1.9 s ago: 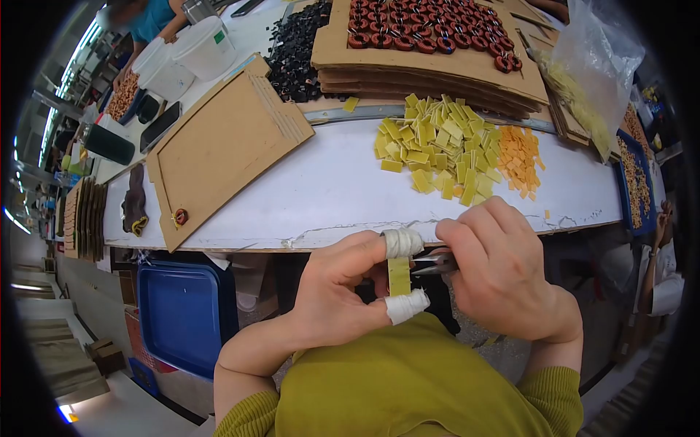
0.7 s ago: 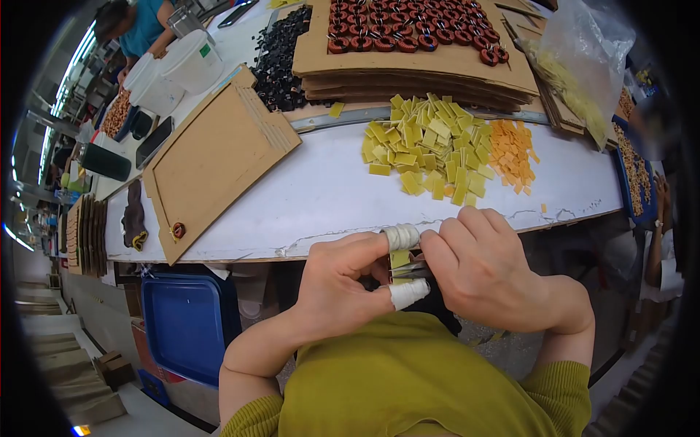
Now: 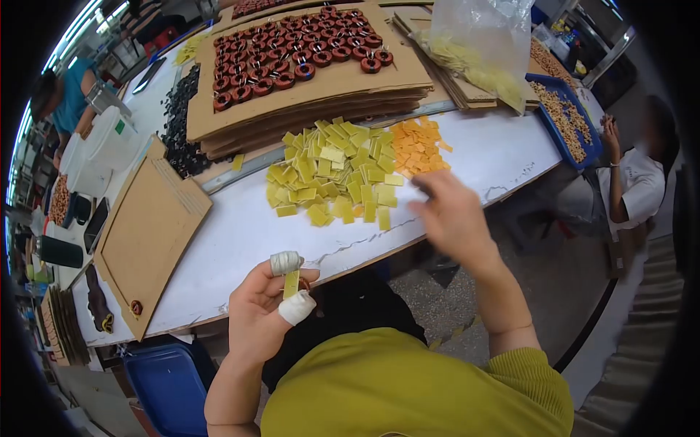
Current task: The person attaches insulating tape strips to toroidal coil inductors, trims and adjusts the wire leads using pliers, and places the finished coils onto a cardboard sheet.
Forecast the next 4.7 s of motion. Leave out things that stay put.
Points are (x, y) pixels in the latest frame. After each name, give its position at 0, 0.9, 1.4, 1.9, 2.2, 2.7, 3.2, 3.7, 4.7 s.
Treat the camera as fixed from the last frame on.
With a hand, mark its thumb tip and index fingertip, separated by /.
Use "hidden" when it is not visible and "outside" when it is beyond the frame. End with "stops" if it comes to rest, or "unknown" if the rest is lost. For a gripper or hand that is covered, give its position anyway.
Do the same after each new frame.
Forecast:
needle-nose pliers: (424, 187) (387, 302) (368, 281) (336, 254) (332, 250) (316, 261) (315, 260) (480, 153) (465, 160)
red toroidal coil with yellow base: (296, 285) (333, 289) (325, 292) (307, 268) (301, 260) (298, 262) (286, 279) (130, 296) (130, 297)
small orange spacer: hidden (338, 292) (324, 296) hidden hidden hidden hidden hidden hidden
left hand: (312, 299)/(292, 255) (339, 317)/(314, 264) (329, 310)/(311, 276) (319, 283)/(297, 253) (305, 276)/(284, 255) (301, 280)/(290, 269) (275, 284)/(265, 276) (128, 304)/(125, 295) (222, 304)/(235, 281)
right hand: (412, 202)/(417, 182) (361, 285)/(349, 284) (338, 295)/(318, 275) (313, 271)/(306, 253) (324, 265)/(335, 249) (326, 269)/(337, 260) (323, 266)/(331, 254) (469, 151)/(472, 146) (379, 260)/(374, 269)

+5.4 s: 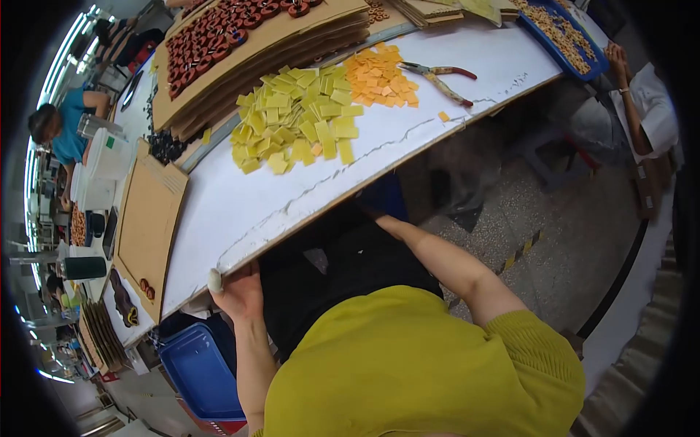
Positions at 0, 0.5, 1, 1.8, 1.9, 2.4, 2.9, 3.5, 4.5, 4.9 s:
left hand: (210, 270)/(220, 248) (215, 265)/(225, 240) (213, 263)/(223, 237) (292, 326)/(301, 328) (280, 318)/(290, 319) (282, 329)/(290, 327) (293, 338)/(301, 336) (318, 347)/(326, 346) (244, 249)/(254, 225) (237, 183)/(236, 170)
right hand: (359, 197)/(353, 203) (365, 169)/(360, 175) (342, 174)/(341, 179) (406, 210)/(410, 215) (402, 205)/(408, 212) (373, 180)/(375, 185) (389, 194)/(386, 200) (287, 238)/(288, 219) (219, 308)/(171, 306) (432, 71)/(439, 34)

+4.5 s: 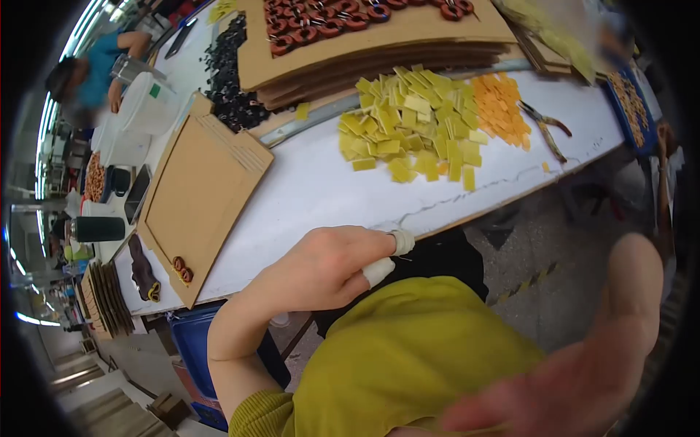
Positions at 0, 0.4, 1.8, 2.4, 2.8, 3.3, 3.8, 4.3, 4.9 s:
needle-nose pliers: (542, 123) (542, 123) (455, 8) (451, 182) (480, 207) (502, 227) (491, 241) (486, 240) (483, 272)
red toroidal coil: (452, 12) (452, 12) outside (405, 203) (425, 224) (441, 223) (436, 233) (438, 234) (435, 247)
yellow insulating plate: hidden hidden (344, 174) (374, 208) (382, 226) (394, 229) (395, 235) (397, 233) (401, 248)
left hand: (374, 269)/(395, 247) (369, 190)/(370, 174) (337, 183)/(335, 157) (367, 232)/(354, 185) (384, 259)/(360, 204) (397, 267)/(372, 213) (401, 268)/(374, 222) (405, 263)/(389, 218) (405, 267)/(402, 237)
right hand: (432, 365)/(384, 379) (561, 134)/(573, 103) (455, 11)/outside (408, 206)/(397, 175) (420, 249)/(417, 194) (430, 249)/(434, 205) (430, 242)/(435, 206) (441, 240)/(435, 208) (453, 257)/(444, 223)

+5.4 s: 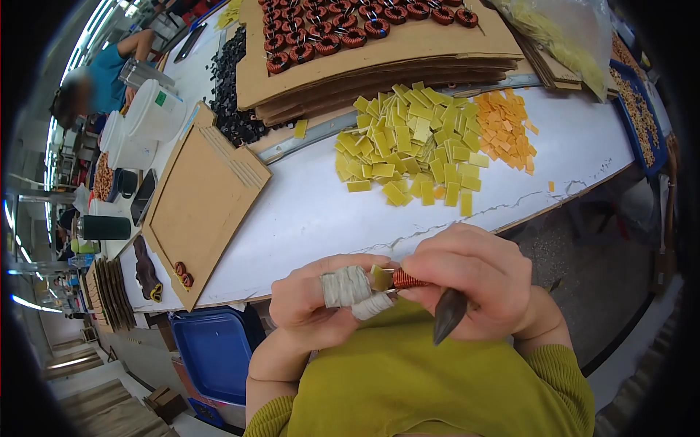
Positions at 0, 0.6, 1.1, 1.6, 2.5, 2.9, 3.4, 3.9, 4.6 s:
needle-nose pliers: (451, 309) (441, 337) (433, 322) (431, 318) (424, 313) (411, 324) (431, 306) (438, 276) (444, 247)
red toroidal coil: (409, 279) (398, 294) (398, 286) (400, 281) (401, 282) (391, 284) (394, 280) (396, 267) (406, 262)
yellow insulating plate: (380, 279) (370, 288) (371, 283) (373, 279) (371, 283) (366, 283) (363, 285) (363, 276) (373, 269)
left hand: (383, 295)/(377, 276) (385, 309)/(364, 294) (383, 301)/(362, 282) (387, 301)/(345, 284) (387, 311)/(339, 280) (387, 307)/(332, 276) (373, 307)/(345, 274) (365, 312)/(347, 261) (373, 318)/(361, 258)
right hand: (415, 287)/(415, 261) (404, 302)/(402, 281) (402, 288)/(401, 275) (406, 280)/(404, 267) (402, 284)/(404, 266) (402, 278)/(399, 266) (397, 281)/(398, 259) (396, 274)/(395, 247) (397, 276)/(407, 244)

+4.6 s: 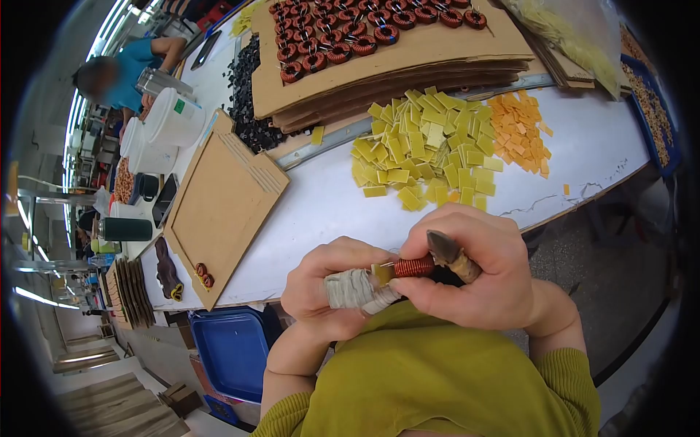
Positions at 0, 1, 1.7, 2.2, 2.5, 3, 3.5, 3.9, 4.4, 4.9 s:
needle-nose pliers: (451, 255) (441, 232) (410, 226) (413, 243) (448, 234) (402, 250) (407, 267) (406, 255) (410, 269) (440, 252)
red toroidal coil: (413, 268) (408, 263) (397, 264) (402, 279) (365, 259) (354, 278) (370, 287) (365, 274) (374, 269) (394, 255)
yellow insulating plate: (383, 274) (385, 276) (379, 270) (390, 276) (350, 263) (366, 276) (384, 284) (381, 272) (387, 265) (392, 254)
left hand: (382, 320)/(370, 264) (388, 277)/(383, 246) (394, 283)/(382, 235) (400, 299)/(394, 251) (377, 293)/(366, 228) (388, 307)/(372, 243) (398, 305)/(385, 249) (403, 285)/(388, 234) (408, 290)/(396, 230) (411, 274)/(400, 220)
right hand: (406, 281)/(413, 251) (398, 269)/(397, 248) (394, 255)/(384, 242) (393, 270)/(391, 266) (418, 258)/(412, 234) (429, 237)/(398, 220) (432, 254)/(424, 249) (439, 257)/(425, 244) (432, 253)/(423, 238) (460, 232)/(449, 213)

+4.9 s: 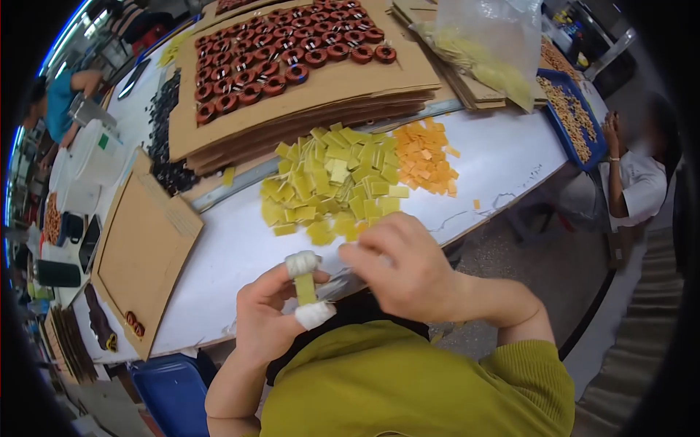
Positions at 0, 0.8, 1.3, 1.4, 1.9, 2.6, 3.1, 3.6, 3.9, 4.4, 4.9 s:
needle-nose pliers: (350, 282) (475, 185) (323, 323) (314, 324) (331, 318) (355, 300) (343, 343) (339, 272) (324, 262) (302, 249) (328, 254)
red toroidal coil: (307, 290) (311, 296) hidden hidden hidden (305, 309) (299, 330) (294, 307) (291, 295) (288, 279) (304, 268)
yellow insulating plate: (305, 288) (296, 303) (288, 308) (281, 306) (290, 306) (294, 321) (294, 333) (289, 310) (286, 299) (283, 282) (300, 278)
left hand: (326, 305)/(309, 255) (318, 330)/(286, 273) (306, 326)/(285, 285) (300, 326)/(283, 286) (309, 324)/(292, 284) (319, 336)/(281, 288) (315, 339)/(280, 305) (299, 342)/(275, 340) (305, 334)/(276, 308) (307, 282)/(285, 260) (309, 285)/(286, 268)
right hand: (368, 261)/(354, 245) (480, 195)/(483, 185) (302, 303)/(303, 309) (294, 304)/(296, 310) (305, 295)/(302, 305) (331, 307)/(311, 309) (309, 317)/(297, 324) (313, 306)/(303, 266) (304, 289)/(295, 269) (293, 270)/(297, 254) (337, 264)/(335, 250)

